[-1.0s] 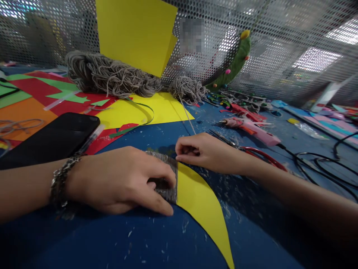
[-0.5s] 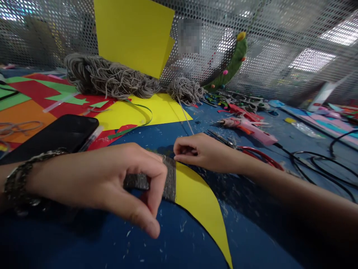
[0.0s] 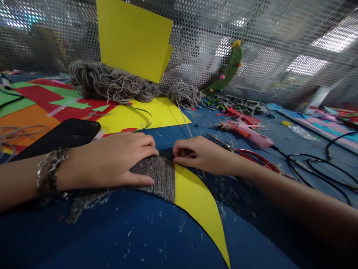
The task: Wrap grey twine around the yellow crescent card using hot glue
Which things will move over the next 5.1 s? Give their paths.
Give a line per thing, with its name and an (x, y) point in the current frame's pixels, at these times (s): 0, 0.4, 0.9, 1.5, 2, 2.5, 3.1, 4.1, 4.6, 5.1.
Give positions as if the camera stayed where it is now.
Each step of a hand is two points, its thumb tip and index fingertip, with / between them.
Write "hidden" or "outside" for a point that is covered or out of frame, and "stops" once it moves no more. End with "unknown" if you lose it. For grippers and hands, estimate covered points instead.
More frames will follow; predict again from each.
yellow crescent card partly wrapped in twine: (167, 180) (167, 178) (194, 173) (170, 186) (169, 188) (173, 184) stops
pink hot glue gun: (245, 132) (245, 132) (245, 132) (245, 132) (245, 132) (243, 122) (241, 110) (203, 154) (203, 153) (203, 150)
grey twine strand: (188, 128) (188, 125) (197, 113) (187, 131) (184, 125) (174, 143) (170, 147) stops
left hand: (155, 178)/(158, 157) (154, 181)/(160, 155) (172, 181)/(168, 177) (156, 191)/(161, 198) (171, 186)/(162, 182) (175, 176)/(165, 186) (168, 181)/(162, 189) (164, 187)/(160, 200) stops
right hand: (174, 160)/(178, 161) (175, 157)/(180, 161) (194, 166)/(208, 169) (177, 186)/(185, 185) (170, 174)/(176, 170) (217, 130)/(219, 135) (249, 124)/(252, 127) (212, 167)/(205, 149) (212, 164)/(205, 149) (212, 158)/(206, 147)

